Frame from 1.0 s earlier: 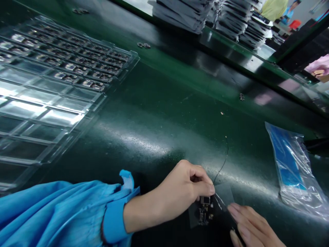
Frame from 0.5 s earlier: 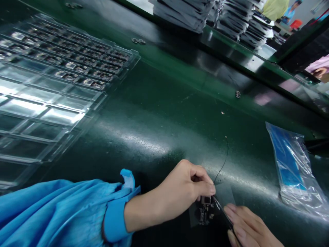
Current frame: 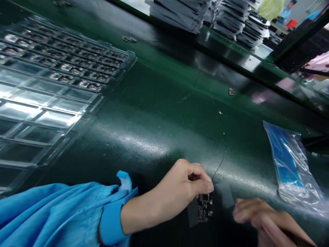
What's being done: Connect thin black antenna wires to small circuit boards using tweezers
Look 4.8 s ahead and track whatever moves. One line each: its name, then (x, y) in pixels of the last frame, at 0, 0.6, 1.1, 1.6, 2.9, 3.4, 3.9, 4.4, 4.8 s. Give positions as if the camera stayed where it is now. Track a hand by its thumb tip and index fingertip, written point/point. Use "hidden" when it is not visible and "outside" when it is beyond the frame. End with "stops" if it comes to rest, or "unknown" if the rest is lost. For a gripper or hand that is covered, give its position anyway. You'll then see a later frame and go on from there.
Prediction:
small black circuit board: (205, 207) (212, 201) (212, 205) (211, 203) (212, 208) (211, 210) (212, 195) (212, 194) (210, 203)
thin black antenna wire: (224, 158) (231, 157) (233, 163) (231, 161) (234, 163) (226, 163) (228, 161) (238, 167) (228, 160)
black tweezers: hidden (239, 196) (236, 198) (235, 197) (236, 194) (232, 195) (232, 203) (233, 201) (231, 192)
left hand: (214, 188)/(215, 201) (219, 193)/(216, 204) (221, 200)/(222, 217) (215, 197)/(210, 212) (220, 201)/(218, 211) (218, 202)/(220, 218) (213, 197)/(210, 213) (211, 197)/(209, 215) (215, 198)/(214, 210)
right hand: (255, 217)/(240, 231) (220, 195)/(217, 204) (218, 200)/(215, 217) (217, 197)/(220, 217) (219, 197)/(219, 210) (215, 199)/(218, 215) (218, 196)/(215, 208) (217, 194)/(217, 208) (215, 194)/(217, 209)

